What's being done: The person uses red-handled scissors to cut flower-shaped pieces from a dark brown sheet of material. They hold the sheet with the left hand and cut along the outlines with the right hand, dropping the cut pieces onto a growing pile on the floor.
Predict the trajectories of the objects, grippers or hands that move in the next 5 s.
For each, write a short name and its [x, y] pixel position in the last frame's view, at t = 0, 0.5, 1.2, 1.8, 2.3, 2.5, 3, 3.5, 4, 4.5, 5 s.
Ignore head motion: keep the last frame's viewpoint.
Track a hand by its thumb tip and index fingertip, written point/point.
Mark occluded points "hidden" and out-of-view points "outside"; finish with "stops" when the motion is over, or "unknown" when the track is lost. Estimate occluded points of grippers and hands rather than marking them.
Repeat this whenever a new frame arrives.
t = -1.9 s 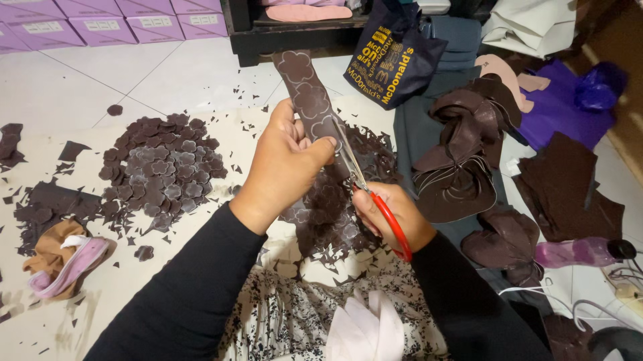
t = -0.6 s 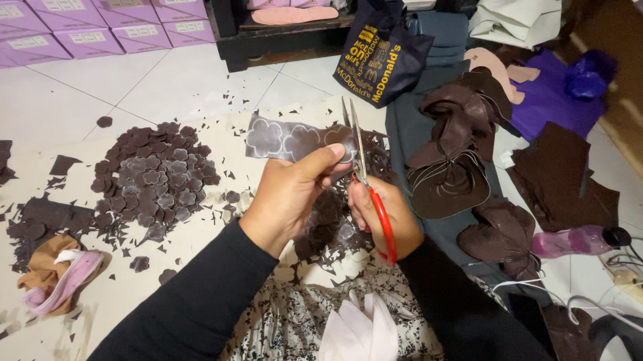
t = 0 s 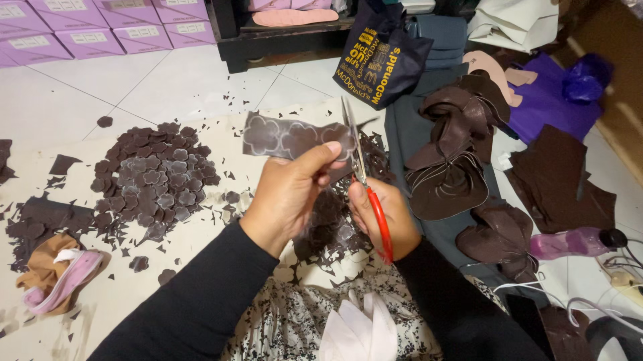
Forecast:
red-handled scissors: [365, 183] [371, 179] [349, 195] [352, 190] stops
dark brown strip with flower outlines: [297, 138] [310, 116] [309, 121] [322, 103] [324, 103] [325, 110] [327, 115] [313, 118] [310, 115] [311, 114] [315, 115]
left hand: [332, 148]/[334, 146] [326, 154]/[329, 141] [313, 140]/[305, 124] [322, 143]/[316, 127] [321, 143]/[316, 122] [318, 149]/[311, 124] [316, 153]/[308, 126] [322, 156]/[320, 149] [321, 151]/[324, 149] [320, 148]/[323, 146] [315, 151]/[319, 151]
right hand: [356, 187]/[357, 211] [364, 182]/[352, 198] [340, 203]/[337, 215] [342, 196]/[344, 214] [348, 198]/[351, 216] [345, 200]/[348, 215] [342, 204]/[346, 217] [352, 197]/[348, 215] [350, 196]/[349, 215] stops

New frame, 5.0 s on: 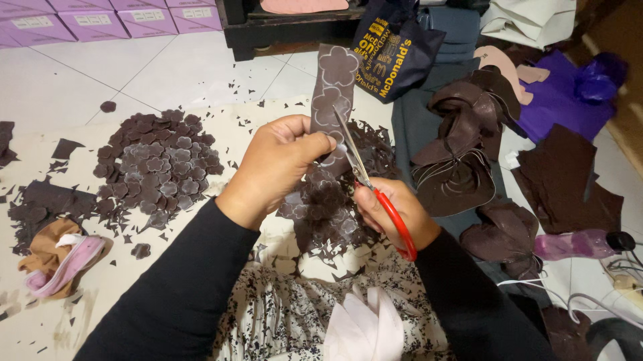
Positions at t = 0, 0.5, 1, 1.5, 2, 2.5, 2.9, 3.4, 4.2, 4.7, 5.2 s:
dark brown strip with flower outlines: [333, 101] [343, 105] [361, 96] [365, 104] [357, 109] [367, 119] [361, 125] [368, 139] [379, 153] [379, 150] [381, 147]
left hand: [330, 139]/[334, 140] [331, 144]/[333, 144] [341, 135]/[346, 136] [337, 137]/[340, 139] [333, 136]/[336, 139] [340, 141]/[349, 143] [328, 142]/[340, 146] [334, 138]/[341, 150] [339, 146]/[344, 160] [340, 141]/[345, 154] [339, 141]/[346, 154]
right hand: [360, 190]/[363, 212] [357, 195]/[358, 210] [362, 185]/[363, 206] [362, 189]/[364, 210] [355, 192]/[355, 209] [364, 188]/[364, 209] [359, 197]/[362, 211] [356, 201]/[358, 215] [368, 202]/[357, 219] [372, 199]/[355, 219] [374, 201]/[361, 222]

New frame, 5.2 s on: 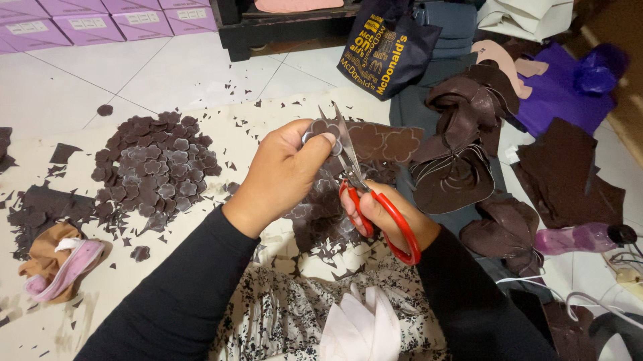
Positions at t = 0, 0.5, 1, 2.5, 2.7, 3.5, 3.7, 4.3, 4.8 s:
dark brown strip with flower outlines: [372, 141] [373, 142] [377, 128] [358, 115] [361, 117] hidden hidden hidden hidden
brown flower-shaped cutout: hidden hidden hidden [323, 124] [327, 130] [314, 129] stops
left hand: [330, 136]/[337, 150] [330, 136]/[340, 147] [334, 133]/[350, 140] [333, 127]/[335, 123] [339, 132]/[342, 130] [328, 133]/[331, 129] [328, 130]/[332, 129] [327, 135]/[331, 139] [327, 140]/[329, 145]
right hand: [364, 196]/[354, 218] [364, 191]/[359, 215] [365, 185]/[357, 210] [354, 185]/[358, 207] [357, 184]/[354, 206] [351, 189]/[354, 209] [354, 190]/[351, 205] [351, 189]/[354, 210] [349, 193]/[348, 209]

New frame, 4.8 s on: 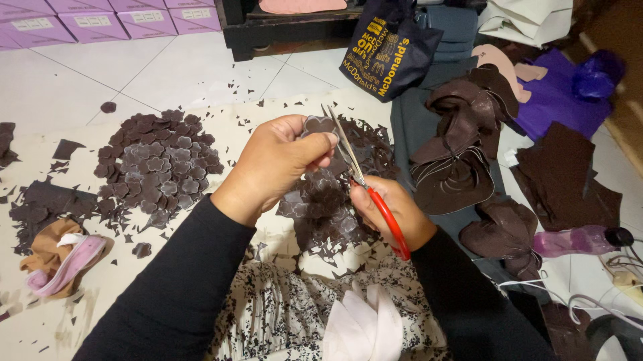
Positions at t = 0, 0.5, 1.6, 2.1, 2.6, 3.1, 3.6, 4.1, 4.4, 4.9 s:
red-handled scissors: [363, 183] [363, 182] [364, 182] [366, 179] [370, 171] [399, 152] [427, 134] [422, 144] [423, 142] [437, 143]
dark brown strip with flower outlines: hidden hidden hidden hidden hidden hidden [387, 140] [375, 145] [377, 153] [369, 141]
brown flower-shaped cutout: [320, 130] [323, 132] [325, 136] [333, 139] [337, 135] [360, 137] hidden hidden hidden hidden
left hand: [332, 137]/[334, 142] [331, 136]/[336, 142] [327, 133]/[326, 136] [337, 131]/[339, 134] [337, 132]/[347, 140] [359, 130]/[373, 136] [191, 114]/[109, 92] [372, 171]/[381, 155] [356, 158]/[367, 142] [346, 138]/[362, 111]
right hand: [353, 190]/[352, 206] [356, 193]/[356, 206] [359, 190]/[360, 211] [369, 184]/[364, 210] [371, 174]/[365, 207] [366, 177]/[369, 151] [387, 158]/[402, 157] [384, 169]/[394, 166] [380, 167]/[390, 168] [384, 168]/[404, 164]

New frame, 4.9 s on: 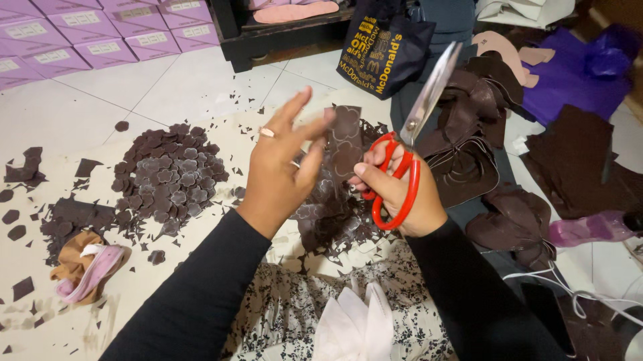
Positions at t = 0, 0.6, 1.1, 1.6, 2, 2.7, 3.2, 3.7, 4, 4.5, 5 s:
red-handled scissors: [407, 140] [382, 151] [381, 150] [359, 164] [345, 177] [349, 179] [350, 180] [348, 175] stops
dark brown strip with flower outlines: [345, 143] [308, 125] [328, 166] [309, 143] [311, 142] [310, 147] [310, 148] [315, 151] [318, 150] [312, 147] [308, 147]
left hand: [320, 142]/[329, 117] [306, 133]/[312, 129] [330, 173]/[334, 157] [300, 128]/[286, 129] [301, 128]/[286, 128] [309, 133]/[293, 133] [307, 132]/[291, 132] [310, 138]/[300, 127] [312, 137]/[304, 129] [306, 132]/[297, 123] [304, 126]/[298, 120]
right hand: [360, 167]/[378, 163] [348, 171]/[360, 168] [351, 178]/[364, 171] [333, 186]/[344, 184] [328, 187]/[338, 200] [336, 188]/[341, 200] [338, 185]/[342, 202] [343, 181]/[343, 203] [341, 179]/[340, 201] [340, 180]/[347, 202] [337, 182]/[346, 204]

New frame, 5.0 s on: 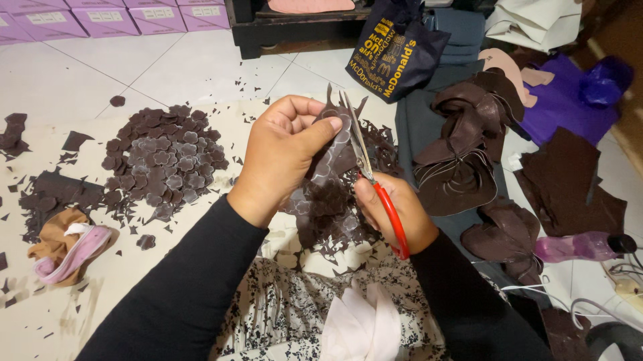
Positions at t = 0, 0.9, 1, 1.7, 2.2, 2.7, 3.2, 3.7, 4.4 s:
red-handled scissors: [370, 175] [372, 171] [378, 165] [367, 174] stops
dark brown strip with flower outlines: [335, 143] [333, 129] [336, 122] [318, 117] [319, 121] [312, 117] [319, 123] [308, 116] [308, 112]
left hand: [334, 122]/[327, 115] [337, 128]/[309, 121] [355, 137]/[360, 158] [341, 118]/[339, 115] [341, 120]/[340, 119] [334, 118]/[333, 116] [343, 124]/[339, 119] [332, 122]/[331, 116] [331, 120]/[333, 116]
right hand: [359, 182]/[364, 205] [360, 175]/[364, 196] [367, 168]/[369, 194] [359, 178]/[355, 200] stops

